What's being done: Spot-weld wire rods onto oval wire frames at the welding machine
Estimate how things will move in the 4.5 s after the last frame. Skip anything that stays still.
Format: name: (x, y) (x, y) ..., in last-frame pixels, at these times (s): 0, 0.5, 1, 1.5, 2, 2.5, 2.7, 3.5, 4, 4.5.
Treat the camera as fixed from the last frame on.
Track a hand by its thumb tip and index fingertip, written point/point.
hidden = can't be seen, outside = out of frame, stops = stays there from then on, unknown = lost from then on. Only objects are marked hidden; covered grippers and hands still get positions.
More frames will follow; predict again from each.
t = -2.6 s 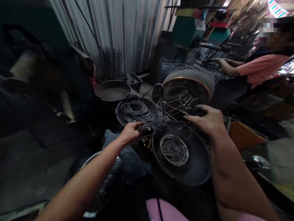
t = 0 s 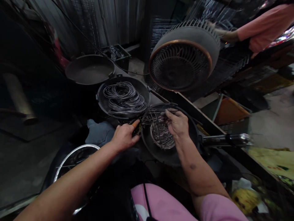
large bent wire rack: (158, 125) (161, 119) (160, 123) (159, 123) (157, 125) (153, 126) stops
single thin bent wire: hidden hidden hidden (142, 118) (135, 121) (136, 122) (134, 120) hidden hidden hidden
left hand: (138, 135)/(139, 120) (151, 134)/(153, 117) (155, 128)/(158, 117) (154, 119)/(155, 119) (152, 117)/(154, 117) (149, 116)/(151, 114) (149, 117)/(152, 114) (155, 123)/(154, 120) (153, 125)/(152, 122) (149, 124)/(149, 120)
right hand: (166, 110)/(168, 111) (176, 89)/(178, 92) (162, 87)/(164, 88) (160, 98)/(161, 93) (157, 123)/(154, 116) (157, 120)/(156, 114) (156, 120)/(155, 113) (158, 121)/(160, 115) (160, 118)/(162, 115) (161, 120)/(162, 115)

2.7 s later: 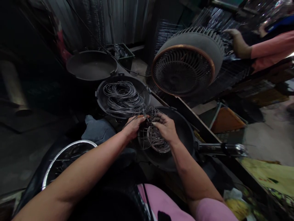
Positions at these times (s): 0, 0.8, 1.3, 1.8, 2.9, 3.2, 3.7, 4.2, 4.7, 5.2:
left hand: (148, 119)/(150, 117) (153, 126)/(152, 123) (151, 128)/(150, 125) (147, 126)/(147, 123) (151, 130)/(151, 127) (151, 131)/(151, 128) (152, 132)/(153, 129) (152, 131)/(151, 129) (150, 130)/(149, 129) (151, 132)/(149, 130)
right hand: (154, 123)/(153, 116) (156, 124)/(159, 118) (158, 121)/(160, 118) (159, 124)/(161, 118) (156, 131)/(153, 129) (158, 131)/(154, 129) (157, 130)/(153, 128) (156, 130)/(152, 127) (157, 138)/(156, 136) (152, 137)/(150, 138)

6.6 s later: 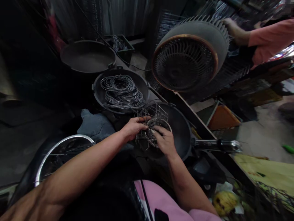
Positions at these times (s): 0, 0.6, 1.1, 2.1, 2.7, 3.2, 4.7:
single thin bent wire: hidden hidden hidden hidden (140, 112) (134, 112) (104, 124)
left hand: (149, 129)/(151, 118) (149, 128)/(148, 113) (149, 130)/(143, 108) unknown
right hand: (153, 130)/(150, 129) (150, 127)/(148, 125) (150, 127)/(149, 125) (152, 128)/(147, 126) (152, 128)/(149, 127) (158, 128)/(157, 124) (152, 139)/(169, 121)

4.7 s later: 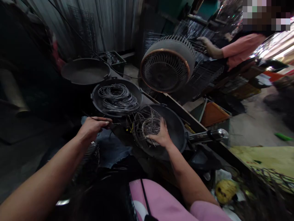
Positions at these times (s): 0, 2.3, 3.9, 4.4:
large bent wire rack: (149, 125) (163, 124) (141, 100) (72, 67)
small wire frame: (133, 123) (133, 113) (126, 109) (126, 109)
single thin bent wire: (105, 123) (56, 129) (31, 148) hidden
left hand: (110, 122)/(111, 119) (43, 134)/(42, 127) (42, 146)/(42, 141) (45, 145)/(46, 142)
right hand: (148, 135)/(161, 117) (134, 112)/(140, 108) (155, 85)/(159, 85) (64, 48)/(66, 49)

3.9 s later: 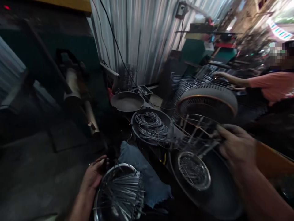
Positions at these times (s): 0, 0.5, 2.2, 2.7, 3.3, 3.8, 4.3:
large bent wire rack: (195, 135) (127, 99) hidden hidden (129, 101) stops
steel bowl of straight wire rods: (119, 196) (119, 196) (119, 196) (118, 201) (115, 209) (121, 204) (124, 201)
right hand: (220, 127)/(221, 127) (131, 90)/(131, 90) (130, 158)/(127, 156) unknown

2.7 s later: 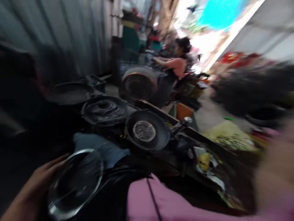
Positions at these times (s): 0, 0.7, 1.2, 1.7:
steel bowl of straight wire rods: (75, 178) (74, 191) (81, 184) (84, 180)

